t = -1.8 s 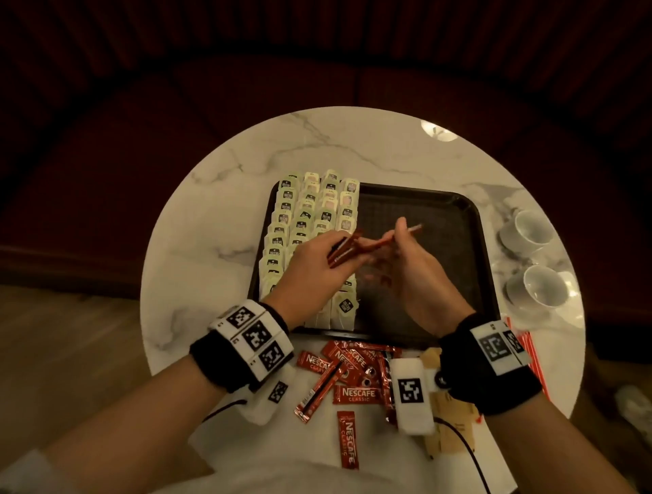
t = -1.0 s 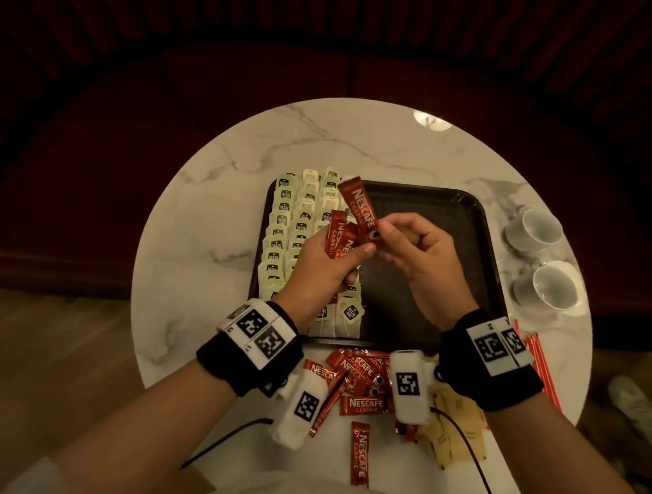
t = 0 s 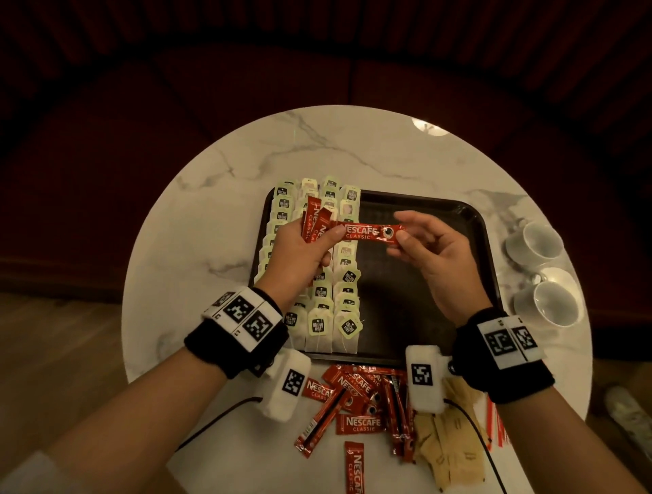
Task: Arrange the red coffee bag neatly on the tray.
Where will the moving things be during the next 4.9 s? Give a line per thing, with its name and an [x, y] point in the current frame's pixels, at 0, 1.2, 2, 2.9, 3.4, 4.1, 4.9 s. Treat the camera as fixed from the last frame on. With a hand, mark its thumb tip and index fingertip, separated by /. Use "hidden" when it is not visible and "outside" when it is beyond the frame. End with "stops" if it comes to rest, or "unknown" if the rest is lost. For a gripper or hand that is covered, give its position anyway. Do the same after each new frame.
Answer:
red Nescafe sachet: [368, 232] [380, 202] hidden hidden [376, 194] stops
red Nescafe sachet: [322, 223] [248, 229] [305, 206] [355, 220] [347, 201] [380, 215] [381, 212]
red Nescafe sachet: [311, 217] hidden [291, 239] [307, 208] [301, 202] [280, 236] [284, 236]
red Nescafe sachet: hidden hidden [286, 204] [297, 210] [289, 206] [269, 236] [274, 237]
left hand: [340, 225]/[337, 229] [260, 241]/[260, 241] [300, 211]/[317, 220] [327, 203]/[326, 220] [322, 203]/[320, 203] [294, 212]/[301, 227] [298, 214]/[305, 231]
right hand: [400, 236]/[396, 216] [395, 206]/[398, 201] [348, 189]/[346, 183] [345, 204]/[338, 193] [372, 210]/[372, 200] [401, 215]/[406, 210] [399, 211]/[410, 210]

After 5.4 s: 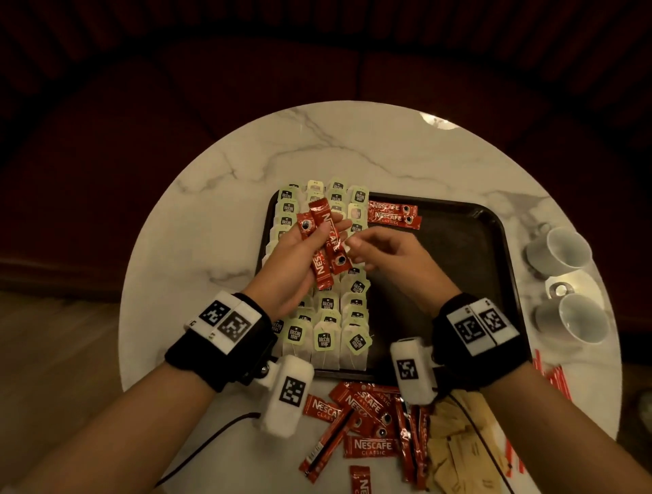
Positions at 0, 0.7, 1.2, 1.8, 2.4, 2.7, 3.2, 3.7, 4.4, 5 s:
red Nescafe sachet: [331, 235] [403, 217] [392, 228] hidden hidden hidden [394, 229] stops
red Nescafe sachet: [317, 255] [300, 257] [298, 261] [315, 245] [344, 239] [357, 248] [350, 233] [409, 230] [389, 237] [394, 241]
left hand: [326, 223]/[342, 215] [316, 230]/[333, 232] [314, 236]/[326, 247] [311, 214]/[339, 212] [332, 238]/[338, 231] [350, 239]/[347, 228] [349, 240]/[347, 231] [283, 236]/[284, 230] [276, 239]/[274, 238] [343, 367]/[346, 363]
right hand: [353, 241]/[345, 244] [428, 226]/[422, 216] [411, 225]/[416, 222] [372, 228]/[365, 233] [372, 242]/[366, 234] [377, 236]/[368, 228] [363, 263]/[356, 252] [429, 230]/[425, 228] [413, 228]/[427, 231] [367, 380]/[364, 370]

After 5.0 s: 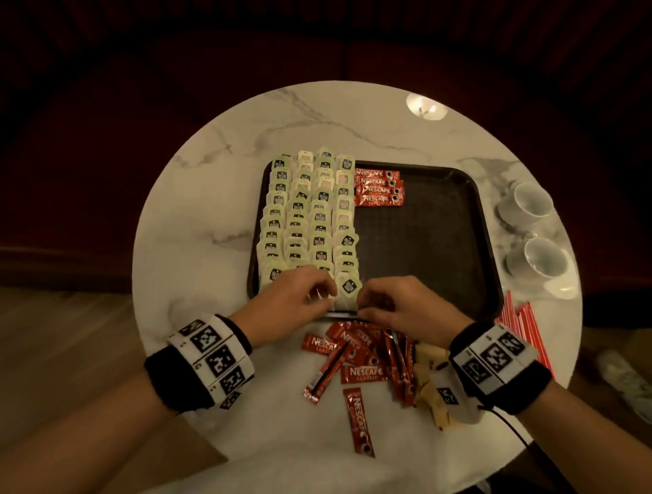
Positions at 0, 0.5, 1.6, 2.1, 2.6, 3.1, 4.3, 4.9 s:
red Nescafe sachet: hidden hidden [384, 326] [386, 304] [392, 257] [365, 231] [382, 211] [378, 209]
red Nescafe sachet: hidden hidden hidden hidden [357, 273] [354, 252] [327, 188] [313, 201]
red Nescafe sachet: hidden hidden hidden hidden [347, 260] hidden [317, 203] [306, 209]
left hand: [336, 300]/[339, 296] [346, 374]/[340, 328] [356, 381]/[359, 368] [360, 401]/[362, 369] [350, 289]/[347, 278] [360, 246]/[371, 247] [341, 198]/[337, 214] [321, 203]/[322, 224]
right hand: [358, 313]/[356, 305] [353, 360]/[350, 327] [392, 338]/[386, 329] [395, 317]/[382, 300] [405, 266]/[411, 252] [389, 230]/[375, 221] [408, 212]/[404, 205] [394, 205]/[401, 205]

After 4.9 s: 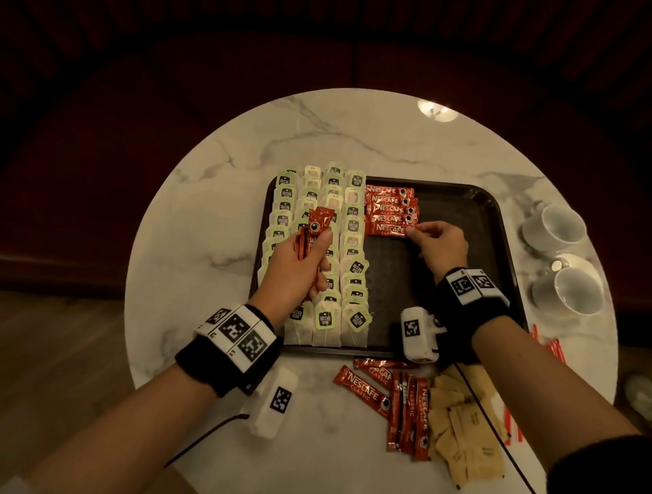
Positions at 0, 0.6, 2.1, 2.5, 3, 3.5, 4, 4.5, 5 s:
red Nescafe sachet: [319, 226] [317, 228] [396, 232] [392, 242] [389, 243] [389, 246] [388, 253] stops
red Nescafe sachet: [311, 235] [308, 238] [313, 233] [327, 251] [326, 252] [350, 256] [408, 239] [390, 255] [388, 257]
red Nescafe sachet: [303, 242] [301, 246] [302, 246] [313, 258] [313, 259] [330, 265] [300, 259] [301, 260] [317, 259]
red Nescafe sachet: hidden hidden hidden [307, 262] [306, 264] [321, 268] [293, 263] [293, 265] [304, 267]
left hand: [328, 230]/[328, 251] [325, 234]/[326, 248] [323, 231]/[328, 249] [330, 252]/[339, 264] [330, 253]/[338, 266] [351, 260]/[358, 262] [319, 255]/[322, 257] [321, 257]/[325, 259] [337, 260]/[339, 265]
right hand: [407, 225]/[415, 225] [414, 213]/[418, 207] [428, 227]/[422, 223] [418, 234]/[414, 234] [409, 233]/[420, 233] [368, 233]/[359, 235] [437, 239]/[431, 234] [412, 247]/[417, 249] [410, 228]/[411, 231]

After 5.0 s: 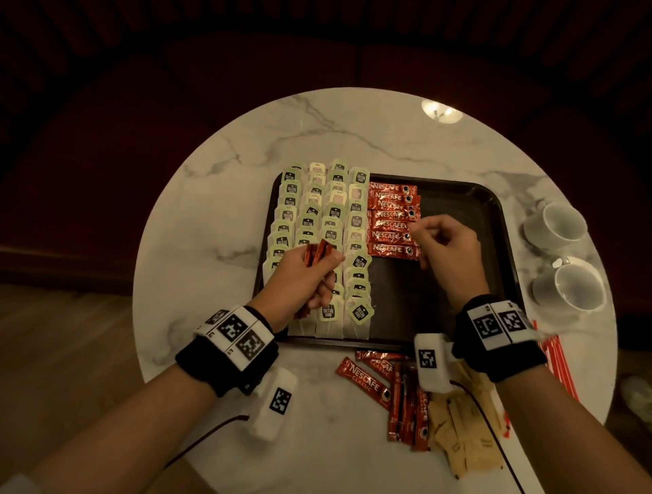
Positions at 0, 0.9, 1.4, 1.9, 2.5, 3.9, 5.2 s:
red Nescafe sachet: [321, 252] [377, 250] [376, 261] [383, 229] [388, 266] hidden hidden
red Nescafe sachet: [309, 260] [323, 266] [330, 269] [331, 267] [337, 257] [346, 276] [389, 277]
left hand: [340, 254]/[342, 258] [360, 255]/[373, 250] [376, 260]/[378, 246] [379, 255]/[371, 245] [369, 269]/[366, 270] [328, 215]/[369, 240] [376, 265]/[378, 253]
right hand: [413, 223]/[413, 227] [401, 242]/[386, 238] [396, 236]/[378, 226] [390, 259]/[385, 248] [412, 254]/[404, 251] [369, 258]/[363, 270] [411, 254]/[405, 235]

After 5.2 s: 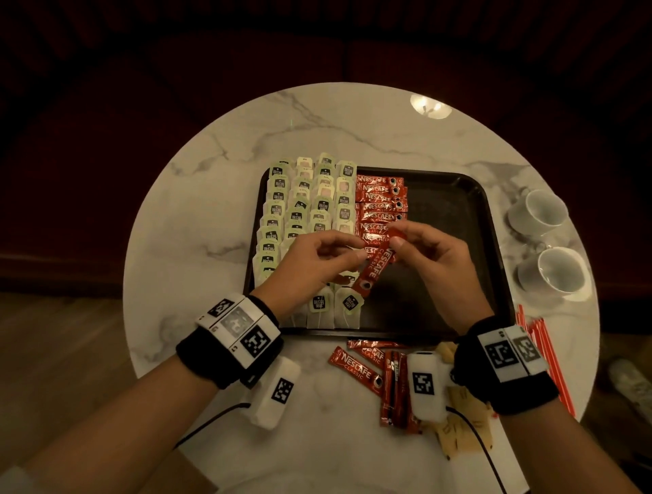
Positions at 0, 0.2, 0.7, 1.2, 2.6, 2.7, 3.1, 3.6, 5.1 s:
bunch of red Nescafe sachets: [397, 391] [397, 391] [397, 391] [397, 391] [406, 415] [405, 419] [393, 433] [378, 450] [398, 372]
red Nescafe sachet: [356, 370] [356, 370] [356, 370] [356, 370] [376, 388] [375, 385] [361, 390] [355, 395] hidden
red Nescafe sachet: [376, 344] [376, 344] [376, 344] [376, 344] [376, 344] [376, 344] [376, 344] [383, 348] [355, 320]
left hand: [362, 253]/[365, 242] [374, 262]/[374, 241] [344, 257]/[348, 246] [266, 247]/[261, 230] [375, 380]/[396, 346] [374, 377]/[396, 339] [352, 381]/[371, 353] [346, 385]/[366, 353] [347, 335]/[346, 338]
right hand: [396, 241]/[390, 224] [384, 252]/[372, 231] [399, 263]/[398, 254] [395, 260]/[402, 254] [419, 384]/[388, 355] [413, 392]/[381, 356] [390, 404]/[370, 368] [383, 429]/[365, 382] [393, 339]/[382, 341]

